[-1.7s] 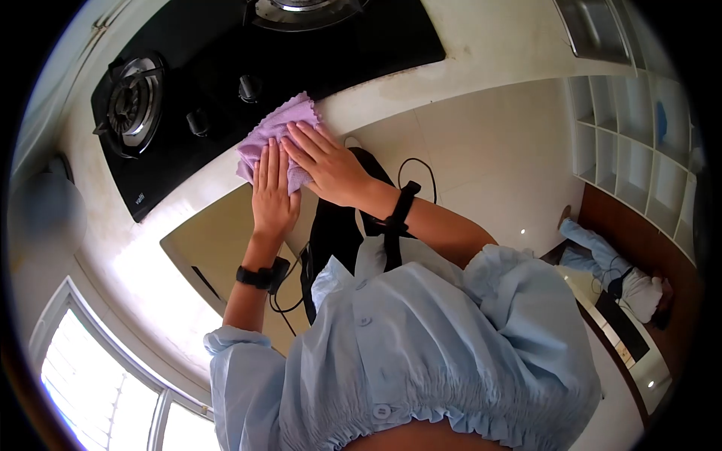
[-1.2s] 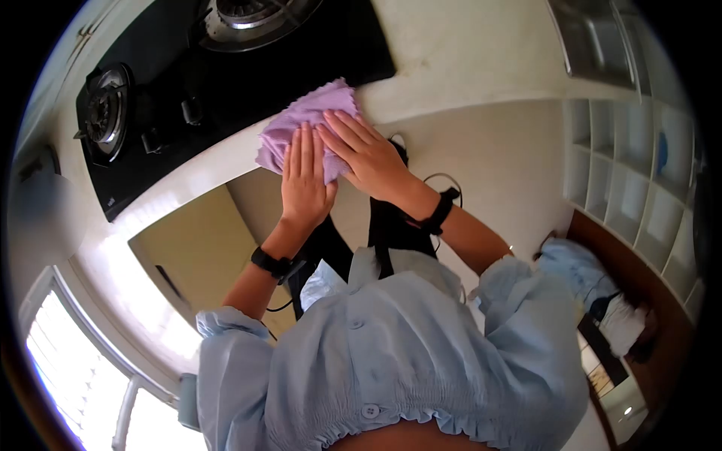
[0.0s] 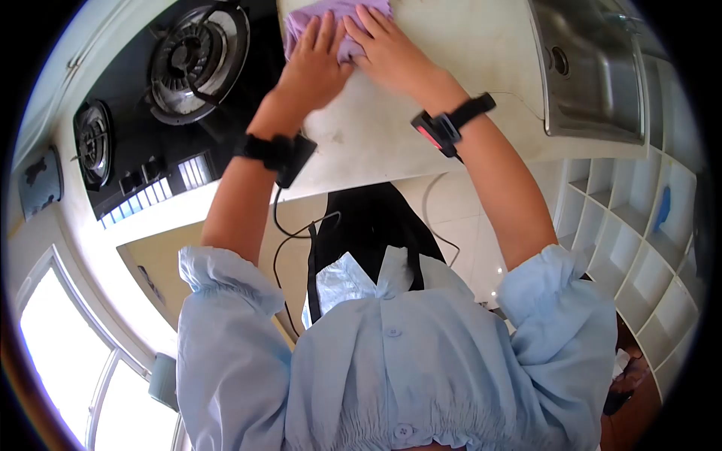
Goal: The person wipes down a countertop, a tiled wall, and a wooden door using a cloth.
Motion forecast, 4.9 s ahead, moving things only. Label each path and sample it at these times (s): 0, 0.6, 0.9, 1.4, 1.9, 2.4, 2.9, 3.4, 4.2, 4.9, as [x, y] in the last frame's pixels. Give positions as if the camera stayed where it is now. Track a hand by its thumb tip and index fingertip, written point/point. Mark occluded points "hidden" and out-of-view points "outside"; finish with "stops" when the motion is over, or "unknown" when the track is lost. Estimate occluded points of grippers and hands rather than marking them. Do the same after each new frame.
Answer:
purple cleaning cloth: [337, 25] [379, 81] [390, 13] [467, 72] [497, 114] [369, 152] [385, 150] [551, 153] [421, 153] [468, 150]
left hand: [339, 68]/[342, 41] [390, 126]/[387, 83] [407, 47]/[410, 13] [476, 110]/[483, 71] [499, 151]/[513, 114] [373, 197]/[377, 155] [391, 190]/[389, 150] [548, 184]/[557, 156] [419, 190]/[422, 157] [483, 184]/[474, 153]
right hand: [355, 57]/[350, 21] [401, 114]/[394, 79] [411, 35]/[409, 15] [484, 108]/[483, 73] [505, 149]/[512, 114] [385, 191]/[385, 152] [404, 183]/[402, 150] [553, 180]/[563, 156] [430, 191]/[434, 155] [490, 175]/[481, 149]

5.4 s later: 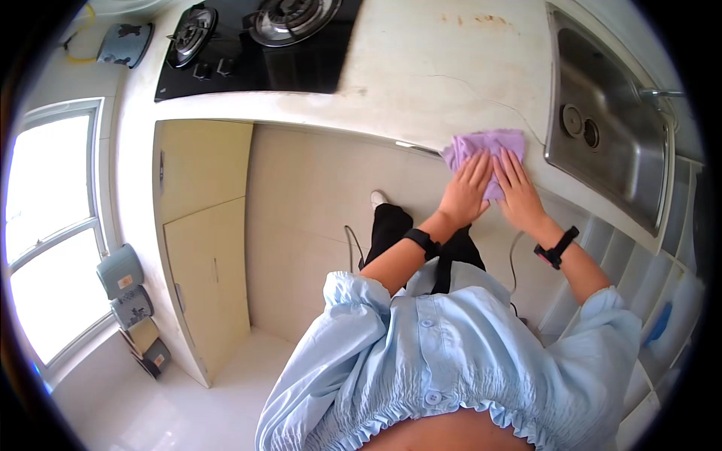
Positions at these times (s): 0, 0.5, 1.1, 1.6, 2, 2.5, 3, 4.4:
purple cleaning cloth: [486, 159] [291, 107] [289, 114] [248, 104] [223, 106] [172, 110] [177, 110] [126, 153]
left hand: [486, 200]/[490, 161] [298, 139]/[295, 107] [289, 149]/[288, 117] [250, 131]/[249, 101] [220, 131]/[220, 102] [175, 124]/[174, 106] [177, 127]/[174, 108] [133, 155]/[125, 152]
right hand: [500, 196]/[495, 158] [310, 138]/[299, 106] [306, 145]/[291, 112] [266, 123]/[253, 100] [236, 129]/[226, 102] [183, 121]/[173, 106] [186, 125]/[178, 108] [133, 150]/[126, 150]

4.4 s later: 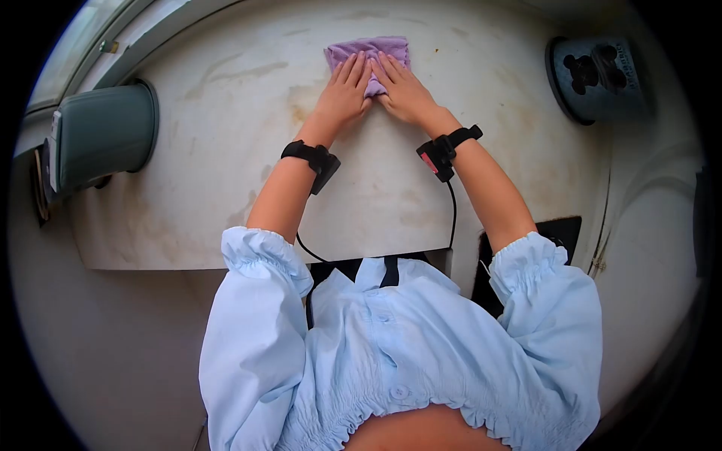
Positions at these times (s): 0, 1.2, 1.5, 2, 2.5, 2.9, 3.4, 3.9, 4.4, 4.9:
purple cleaning cloth: [368, 63] [260, 219] [216, 172] [198, 225] [196, 148] [250, 233] [268, 235] [269, 232] [259, 241] [232, 261]
left hand: [367, 98]/[369, 61] [260, 260]/[257, 222] [224, 208]/[213, 174] [205, 262]/[197, 229] [206, 179]/[193, 147] [251, 269]/[247, 236] [267, 278]/[261, 242] [273, 264]/[266, 238] [255, 268]/[253, 242] [234, 286]/[229, 263]
right hand: [379, 96]/[375, 61] [280, 255]/[261, 221] [233, 203]/[215, 173] [214, 259]/[196, 230] [211, 175]/[198, 145] [275, 266]/[253, 234] [289, 268]/[273, 236] [286, 261]/[270, 237] [273, 266]/[257, 243] [249, 286]/[232, 264]

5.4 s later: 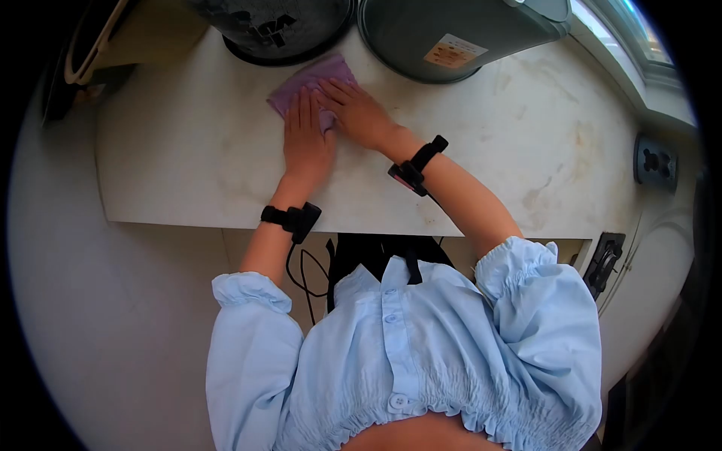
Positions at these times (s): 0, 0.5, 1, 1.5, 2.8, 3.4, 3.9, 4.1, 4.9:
purple cleaning cloth: [314, 91] [448, 198] [437, 198] [263, 184] [308, 177] [272, 177] [236, 144] [171, 137] [199, 77]
left hand: [326, 129]/[313, 94] [435, 235]/[448, 200] [419, 233]/[437, 200] [262, 225]/[265, 190] [302, 214]/[308, 180] [274, 220]/[274, 182] [237, 182]/[234, 145] [178, 173]/[172, 142] [195, 110]/[200, 80]
right hand: [337, 116]/[318, 90] [458, 236]/[451, 203] [436, 234]/[438, 200] [278, 228]/[266, 191] [322, 212]/[310, 180] [299, 213]/[277, 180] [255, 179]/[238, 145] [185, 166]/[170, 142] [206, 108]/[200, 78]

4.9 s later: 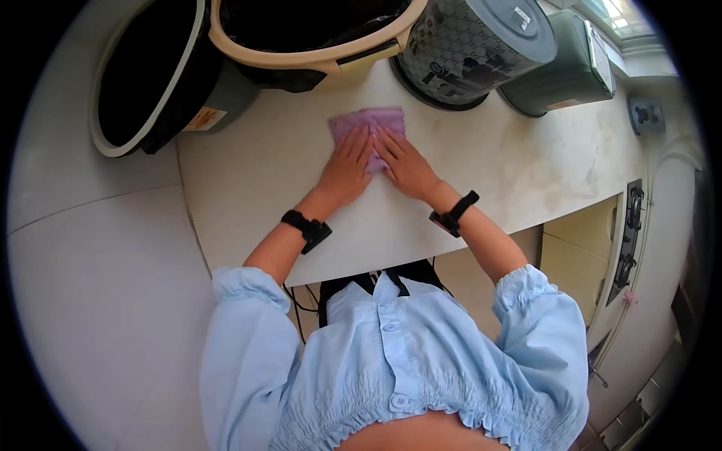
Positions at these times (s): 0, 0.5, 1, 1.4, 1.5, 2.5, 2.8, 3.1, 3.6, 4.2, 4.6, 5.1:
purple cleaning cloth: [368, 135] [411, 201] [480, 158] [354, 217] [329, 216] [222, 200] [197, 174] [207, 188] [281, 228] [508, 212] [386, 235] [253, 267]
left hand: [365, 172]/[370, 139] [403, 241]/[413, 207] [479, 192]/[484, 160] [360, 257]/[356, 219] [338, 258]/[330, 222] [244, 227]/[223, 204] [212, 195]/[195, 176] [224, 214]/[208, 193] [298, 259]/[279, 237] [498, 240]/[511, 214] [385, 268]/[388, 240] [272, 289]/[258, 272]
right hand: [386, 169]/[376, 137] [428, 238]/[418, 208] [496, 191]/[486, 163] [380, 247]/[361, 218] [357, 247]/[335, 220] [247, 217]/[226, 201] [216, 187]/[200, 174] [227, 209]/[211, 195] [303, 255]/[283, 239] [509, 237]/[515, 215] [402, 259]/[392, 241] [279, 280]/[259, 272]

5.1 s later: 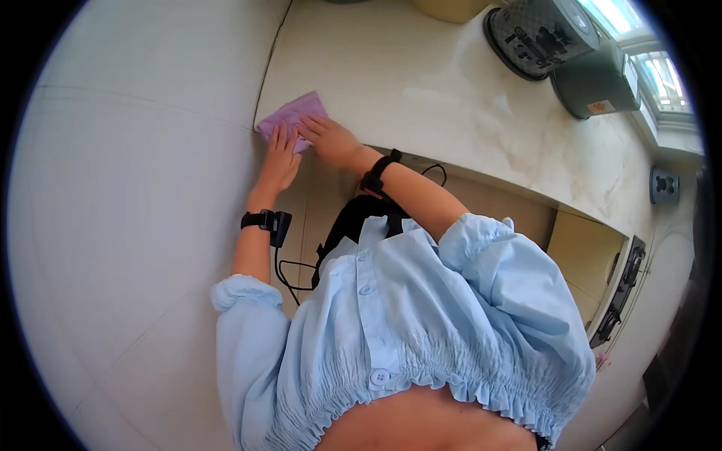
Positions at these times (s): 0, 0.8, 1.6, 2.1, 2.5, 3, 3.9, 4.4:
purple cleaning cloth: [293, 122] [430, 117] [658, 278] [530, 103] [629, 181] [658, 185] [379, 9] [276, 120]
left hand: [297, 158]/[295, 129] [405, 129]/[414, 104] outside [413, 115]/[401, 142] outside outside outside/[364, 3] [267, 111]/[258, 115]
right hand: [313, 148]/[297, 127] [447, 122]/[443, 108] [674, 346]/[660, 378] [542, 33]/[532, 35] [678, 263]/[684, 279] [693, 270]/[693, 283] [344, 72]/[357, 34] [264, 52]/[257, 57]

